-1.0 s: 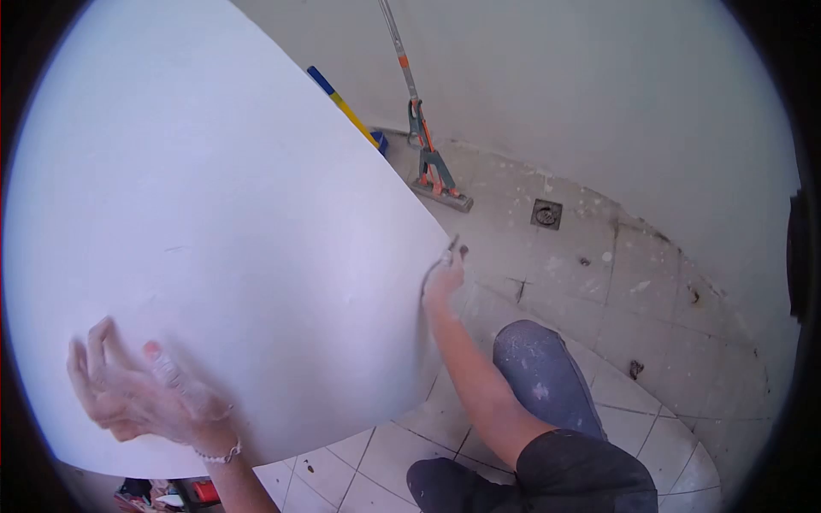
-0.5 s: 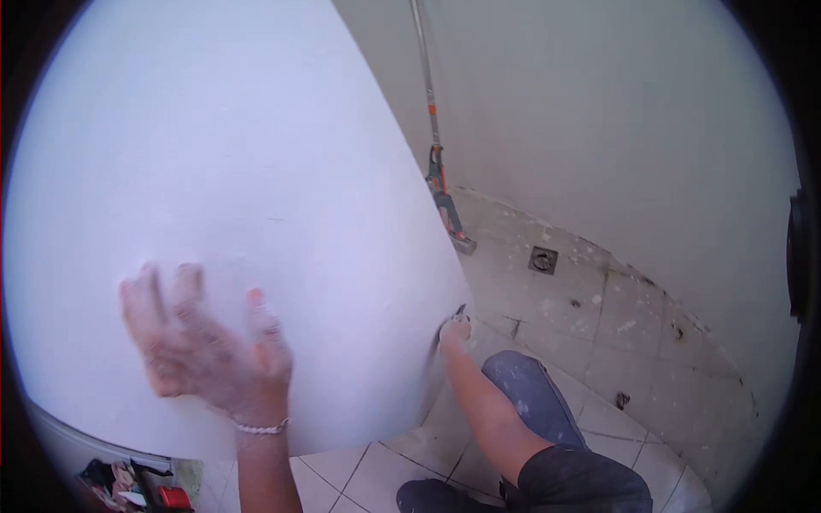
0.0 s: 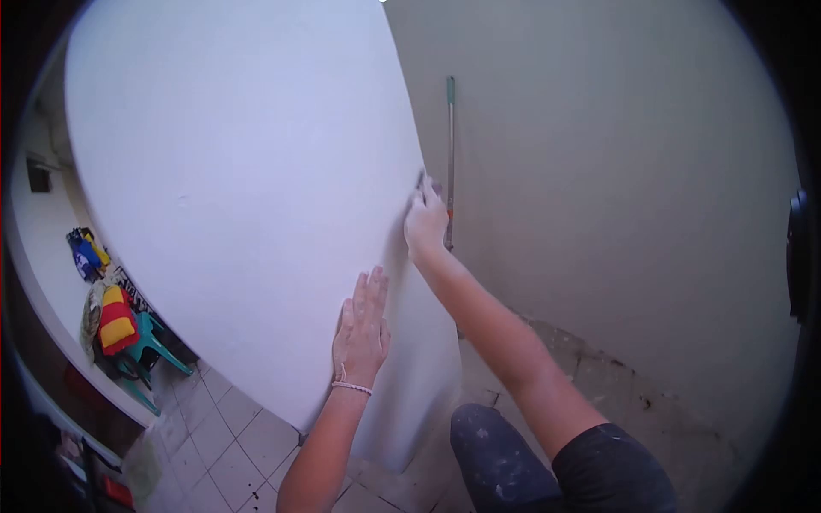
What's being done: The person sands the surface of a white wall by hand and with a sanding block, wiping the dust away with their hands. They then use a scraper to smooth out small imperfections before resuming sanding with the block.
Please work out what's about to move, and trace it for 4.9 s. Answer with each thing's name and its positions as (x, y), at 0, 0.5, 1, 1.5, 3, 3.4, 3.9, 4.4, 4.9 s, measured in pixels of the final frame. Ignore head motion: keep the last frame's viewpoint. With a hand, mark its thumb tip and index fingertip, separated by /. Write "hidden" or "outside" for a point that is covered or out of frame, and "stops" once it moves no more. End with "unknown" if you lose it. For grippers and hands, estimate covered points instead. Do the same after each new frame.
folded piece of sandpaper: (425, 182) (396, 292) outside hidden hidden hidden hidden hidden hidden
left hand: (377, 324)/(382, 278) (296, 369)/(258, 337) (244, 406)/(202, 390) outside/(127, 507) (169, 178)/(199, 194) outside outside outside (338, 55)/(362, 54)
right hand: (419, 195)/(425, 180) (425, 300)/(391, 285) outside unknown

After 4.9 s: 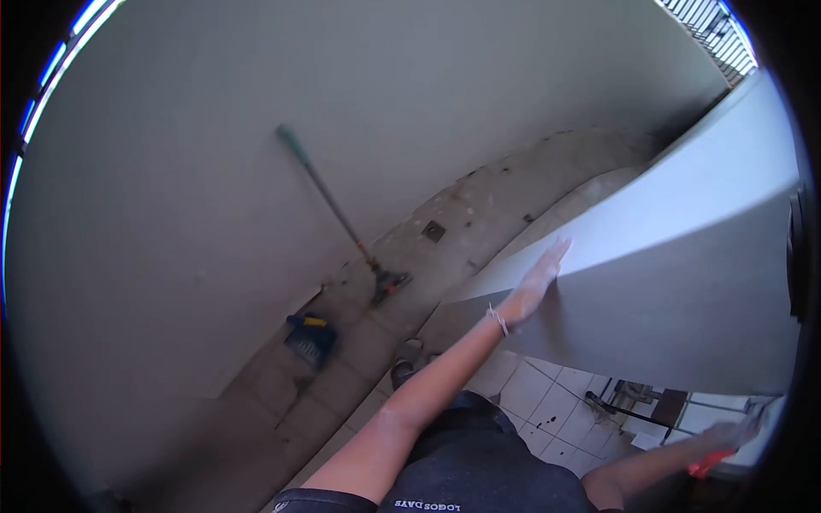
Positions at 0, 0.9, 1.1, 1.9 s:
folded piece of sandpaper: (757, 416) (544, 323) (542, 318) (499, 271)
left hand: (558, 268)/(563, 241) (518, 336)/(531, 302) (535, 330)/(534, 279) (478, 265)/(489, 255)
right hand: (756, 413)/(762, 405) (513, 348)/(547, 333) (528, 351)/(546, 325) (507, 285)/(535, 267)

